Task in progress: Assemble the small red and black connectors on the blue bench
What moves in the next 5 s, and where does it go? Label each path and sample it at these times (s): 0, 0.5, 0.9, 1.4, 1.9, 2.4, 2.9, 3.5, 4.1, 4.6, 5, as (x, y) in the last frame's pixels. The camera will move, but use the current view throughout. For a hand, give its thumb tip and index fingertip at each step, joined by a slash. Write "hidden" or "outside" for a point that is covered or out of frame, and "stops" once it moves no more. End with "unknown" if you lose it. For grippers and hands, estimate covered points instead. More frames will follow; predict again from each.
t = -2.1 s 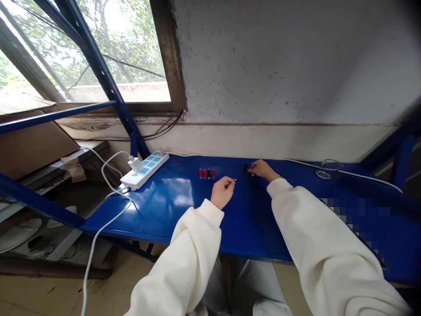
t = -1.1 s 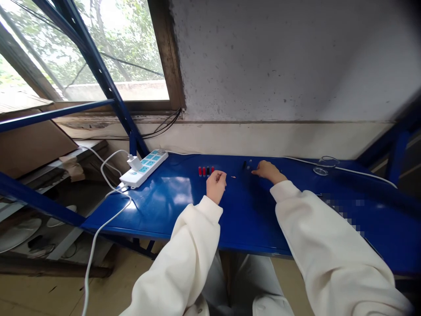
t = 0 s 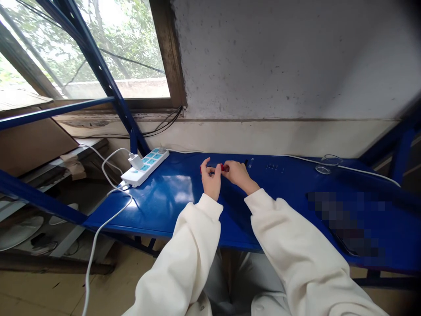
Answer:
small red connector: (224, 168) (234, 172) (239, 176) (236, 174) (235, 173) (236, 177) (233, 180) (251, 169) (247, 165) stops
left hand: (220, 166)/(213, 161) (229, 169)/(229, 168) (234, 173)/(233, 171) (230, 170)/(229, 169) (228, 169)/(226, 168) (234, 173)/(231, 172) (229, 171)/(229, 171) (226, 172)/(227, 173) (233, 176)/(234, 178) stops
right hand: (222, 170)/(224, 172) (248, 167)/(243, 170) (246, 168)/(245, 182) (244, 168)/(241, 176) (244, 169)/(241, 177) (237, 173)/(236, 176) (230, 180)/(229, 182) (247, 172)/(249, 174) (246, 169)/(248, 169) (245, 169)/(248, 169) (250, 170)/(251, 170)

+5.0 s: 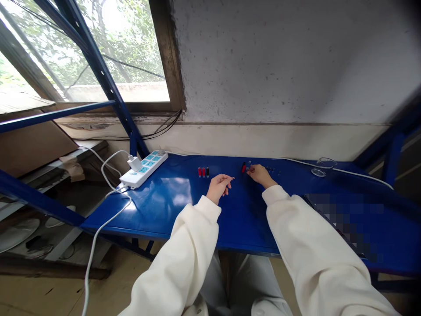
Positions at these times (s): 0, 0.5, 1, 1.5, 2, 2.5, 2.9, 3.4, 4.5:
small black connector: (208, 172) (208, 172) (218, 172) (228, 173) stops
left hand: (231, 178)/(232, 180) (220, 178)/(217, 170) (214, 176)/(209, 167) (223, 172)/(223, 170) (230, 175)/(230, 172) (231, 176)/(230, 173) (230, 175)/(229, 173) (228, 173)/(226, 172) (225, 171)/(224, 173)
right hand: (248, 173)/(249, 173) (247, 172)/(250, 172) (243, 173)/(244, 180) (240, 174)/(240, 181) (242, 174)/(241, 183) (242, 174)/(241, 182) (242, 175)/(240, 183) (240, 176)/(237, 179) (239, 177)/(237, 177)

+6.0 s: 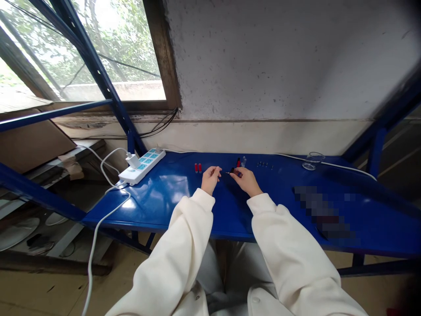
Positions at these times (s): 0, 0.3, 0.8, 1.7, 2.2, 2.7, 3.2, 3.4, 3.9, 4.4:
small black connector: (232, 172) (241, 169) (239, 166) stops
small red connector: (200, 168) (200, 168) (200, 168) (200, 168) (200, 168) (200, 167) (200, 167) (216, 171) (225, 170) (223, 170)
left hand: (219, 167)/(221, 170) (218, 170)/(221, 172) (220, 170)/(224, 173) (222, 172)/(225, 175) (223, 175)/(225, 176) (208, 169)/(199, 158) (204, 171)/(205, 167) (213, 170)/(216, 169) (222, 169)/(223, 168) (219, 166)/(221, 166)
right hand: (232, 174)/(233, 175) (241, 172)/(243, 174) (238, 169)/(240, 171) (246, 172)/(245, 171) (243, 170)/(245, 172) (243, 173)/(245, 176) (233, 173)/(237, 181) (231, 171)/(234, 179) (231, 170)/(230, 176) (227, 174)/(226, 171)

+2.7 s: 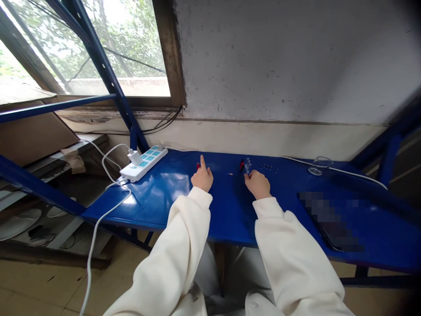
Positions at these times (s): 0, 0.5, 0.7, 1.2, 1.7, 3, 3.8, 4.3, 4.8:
small red connector: (202, 167) (202, 166) (219, 172) (228, 171) (225, 171) (239, 171) stops
left hand: (210, 169)/(202, 157) (206, 170)/(207, 166) (216, 170)/(218, 169) (225, 170)/(226, 169) (222, 167)/(224, 167) (243, 173)/(241, 172) (242, 173)/(240, 175) (243, 176)/(238, 175) (204, 165)/(187, 158)
right hand: (246, 175)/(248, 178) (236, 175)/(240, 183) (234, 173)/(236, 181) (234, 171)/(233, 178) (230, 175)/(228, 173) (246, 176)/(248, 179) (246, 175)/(249, 177) (246, 176)/(249, 178) (249, 169)/(254, 171)

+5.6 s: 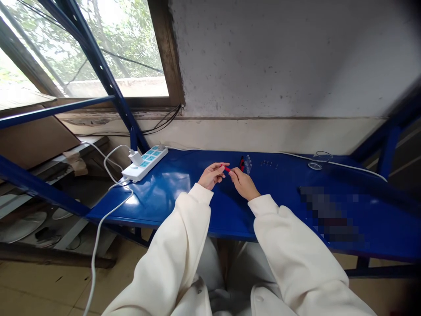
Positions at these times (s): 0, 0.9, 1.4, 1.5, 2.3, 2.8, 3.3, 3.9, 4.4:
small red connector: (226, 169) (226, 167) (237, 169) (238, 170) (241, 172) (239, 173) (238, 168) (241, 167) (246, 171)
left hand: (224, 167)/(226, 165) (228, 169)/(229, 166) (243, 171)/(240, 172) (244, 173)/(241, 174) (242, 177)/(245, 171) (237, 174)/(239, 172) (237, 169)/(238, 167) (239, 169)/(241, 165) (243, 172)/(247, 166)
right hand: (231, 173)/(229, 176) (233, 173)/(231, 171) (248, 176)/(249, 176) (248, 176)/(249, 176) (247, 178)/(249, 178) (249, 177)/(250, 177) (244, 177)/(244, 178) (244, 179)/(245, 179) (242, 174)/(243, 176)

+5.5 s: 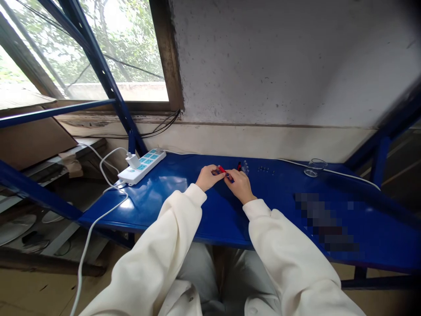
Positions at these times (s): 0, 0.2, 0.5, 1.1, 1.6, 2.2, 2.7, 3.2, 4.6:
small red connector: (221, 169) (205, 166) (191, 169) stops
left hand: (225, 173)/(223, 175) (209, 171)/(205, 172) (192, 175)/(190, 175) (194, 175)/(191, 176) (214, 171)/(213, 171) (237, 180)/(242, 174) (234, 177)/(235, 177) (230, 175)/(231, 176) (233, 176)/(238, 170)
right hand: (226, 175)/(224, 173) (227, 176)/(224, 172) (230, 176)/(226, 173) (247, 170)/(245, 168) (245, 181)/(248, 180) (245, 180)/(247, 179) (245, 178)/(246, 179) (240, 182)/(241, 182) (236, 180)/(238, 181)

